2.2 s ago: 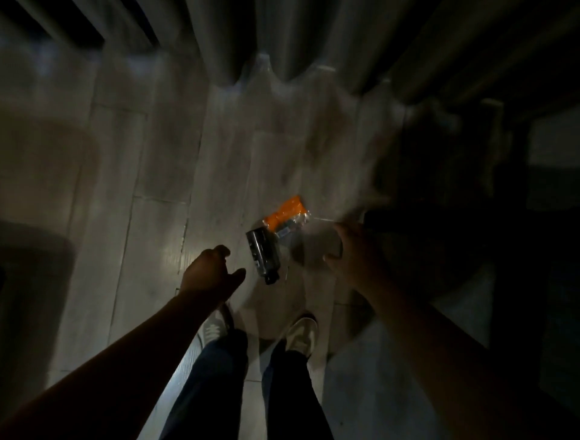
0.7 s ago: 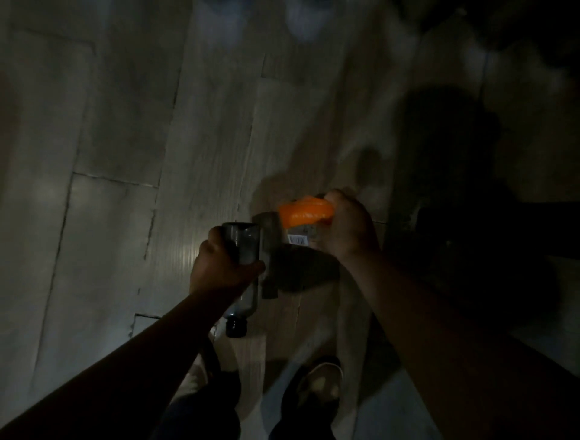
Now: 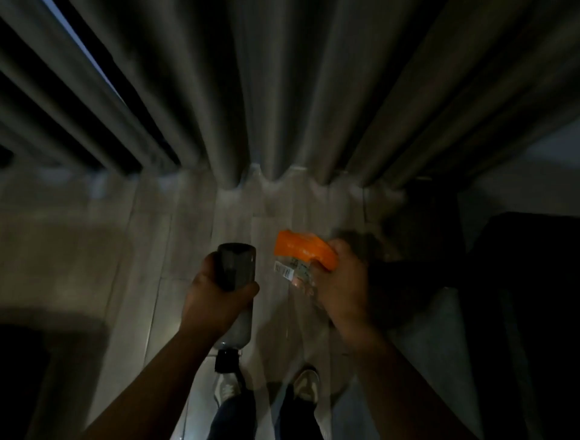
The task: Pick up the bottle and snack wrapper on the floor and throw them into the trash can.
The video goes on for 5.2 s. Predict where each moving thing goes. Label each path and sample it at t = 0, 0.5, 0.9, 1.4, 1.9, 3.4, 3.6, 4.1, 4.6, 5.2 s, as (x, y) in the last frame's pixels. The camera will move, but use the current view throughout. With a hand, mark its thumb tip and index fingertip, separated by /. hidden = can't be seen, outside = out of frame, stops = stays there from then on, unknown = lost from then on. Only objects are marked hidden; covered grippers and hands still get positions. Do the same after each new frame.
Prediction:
orange and clear snack wrapper: (304, 259) outside hidden hidden hidden hidden hidden hidden hidden hidden

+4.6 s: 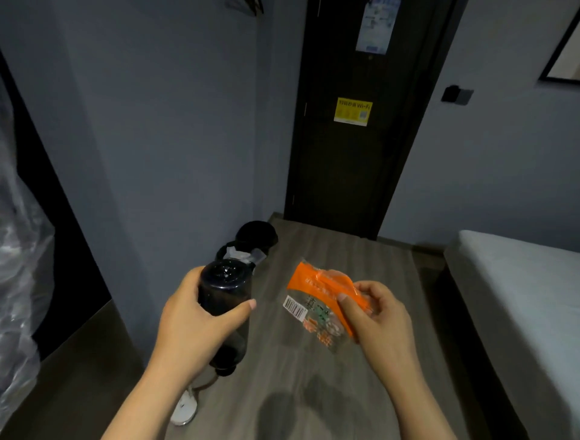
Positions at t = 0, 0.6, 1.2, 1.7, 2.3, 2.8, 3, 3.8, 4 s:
dark plastic bottle with black cap: (227, 313) (265, 196) (243, 164) (229, 165) (235, 175) (231, 197) (232, 203) (258, 199) (261, 199)
orange and clear snack wrapper: (324, 302) (313, 225) (289, 203) (270, 208) (261, 222) (246, 247) (240, 248) stops
left hand: (256, 304)/(232, 272) (281, 194)/(269, 177) (252, 166)/(243, 152) (236, 167)/(228, 159) (238, 180)/(226, 175) (232, 205)/(225, 202) (233, 211)/(226, 207) (256, 204)/(252, 206) (258, 206)/(256, 207)
right hand: (342, 297)/(347, 294) (327, 198)/(329, 197) (289, 172)/(291, 170) (268, 177)/(268, 173) (261, 191)/(262, 190) (250, 216)/(253, 219) (254, 223)/(258, 225) (278, 216)/(279, 216) (279, 213)/(280, 213)

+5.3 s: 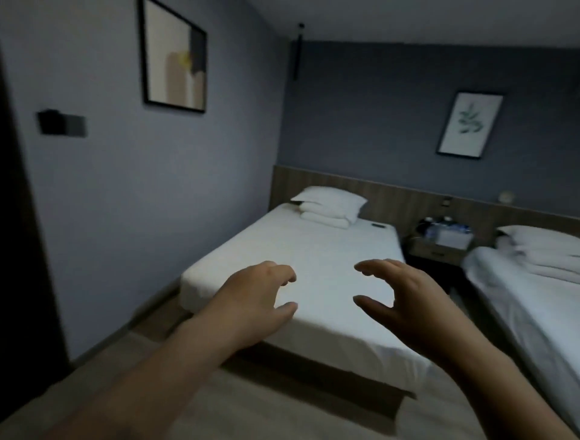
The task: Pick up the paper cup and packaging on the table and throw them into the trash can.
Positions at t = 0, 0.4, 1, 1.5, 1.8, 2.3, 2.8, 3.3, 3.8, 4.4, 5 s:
left hand: (303, 294)/(304, 268) (493, 267)/(496, 245) outside outside unknown
right hand: (352, 299)/(349, 264) (548, 283)/(549, 251) outside unknown

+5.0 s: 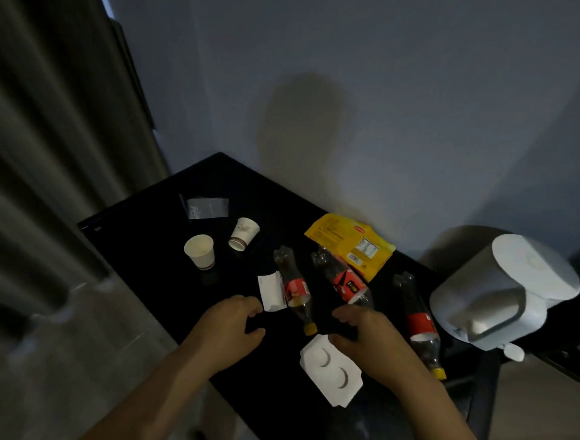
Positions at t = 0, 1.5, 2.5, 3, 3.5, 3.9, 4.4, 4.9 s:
small white paper packaging: (272, 291) (268, 284) (320, 356) (319, 357) (286, 332) (247, 295) (228, 266) (236, 264)
white cardboard insert with two round cutouts: (331, 370) (331, 370) (331, 370) (315, 358) (282, 331) (244, 295) (226, 266) (234, 265)
left hand: (267, 325)/(268, 306) (204, 297)/(208, 289) (253, 307)/(258, 300) (252, 310)/(257, 302) (224, 304)/(228, 295) (185, 262)/(187, 255) (175, 224)/(178, 220) (204, 218)/(206, 203)
right hand: (330, 334)/(329, 305) (255, 296)/(276, 270) (309, 368)/(337, 336) (302, 364)/(339, 332) (271, 341)/(300, 309) (228, 300)/(263, 274) (205, 267)/(244, 251) (213, 267)/(251, 246)

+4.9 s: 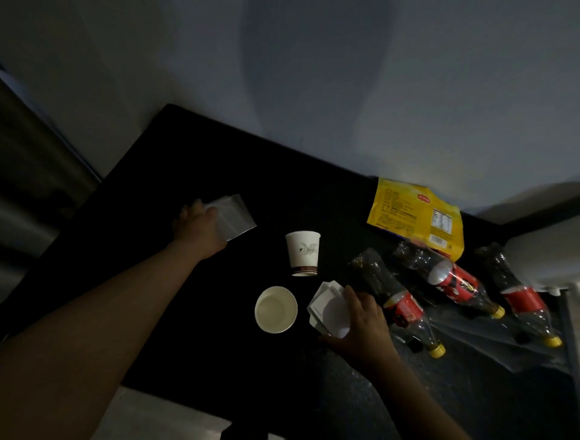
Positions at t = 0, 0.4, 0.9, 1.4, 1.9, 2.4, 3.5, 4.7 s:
small white paper packaging: (333, 310) (336, 310) (345, 321) (364, 334) (364, 325) (400, 330) (525, 396) hidden
white cardboard insert with two round cutouts: (324, 308) (327, 308) (337, 320) (356, 333) (356, 325) (392, 327) (521, 375) hidden
small clear plastic bag: (228, 218) (227, 255) (227, 291) (223, 316) (245, 296) (303, 300) (418, 288) hidden
white paper cup: (275, 309) (275, 309) (275, 309) (275, 309) (275, 309) hidden (424, 322) hidden
left hand: (228, 243)/(213, 214) (226, 293)/(216, 262) (239, 323)/(220, 275) (234, 353)/(205, 303) (261, 330)/(215, 272) (313, 333)/(283, 277) (413, 321)/(414, 270) unknown
right hand: (318, 336)/(345, 280) (321, 337)/(348, 281) (333, 349)/(356, 289) (352, 362)/(375, 301) (354, 355)/(373, 292) (389, 359)/(409, 300) (481, 403)/(563, 376) unknown

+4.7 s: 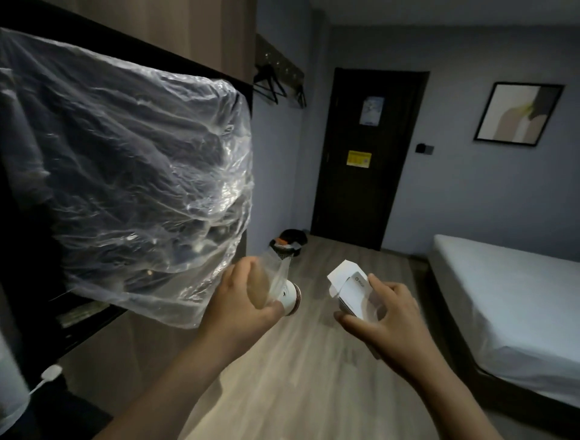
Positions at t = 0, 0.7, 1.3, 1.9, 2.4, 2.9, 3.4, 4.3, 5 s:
small white paper packaging: (359, 296) (342, 217) (364, 192) (346, 186) (339, 187) (337, 184) (320, 183) (303, 196) (294, 222)
white cardboard insert with two round cutouts: (348, 284) (337, 211) (360, 189) (343, 183) (336, 185) (334, 182) (318, 182) (301, 196) (292, 222)
small clear plastic bag: (270, 277) (295, 210) (330, 191) (320, 183) (317, 186) (315, 188) (300, 187) (288, 197) (281, 227)
white paper cup: (282, 296) (302, 217) (336, 197) (325, 187) (321, 189) (319, 191) (303, 190) (291, 200) hidden
left hand: (280, 298)/(265, 261) (300, 221)/(296, 204) (334, 199)/(331, 188) (323, 188)/(320, 179) (320, 190)/(316, 184) (318, 191)/(313, 186) (303, 189)/(299, 188) (290, 198)/(289, 198) (284, 228)/(277, 227)
right hand: (338, 314)/(361, 272) (330, 223)/(341, 219) (357, 198)/(360, 192) (342, 188)/(345, 188) (336, 190)/(340, 191) (335, 187)/(339, 187) (318, 185)/(320, 184) (301, 196)/(303, 199) (292, 222)/(295, 224)

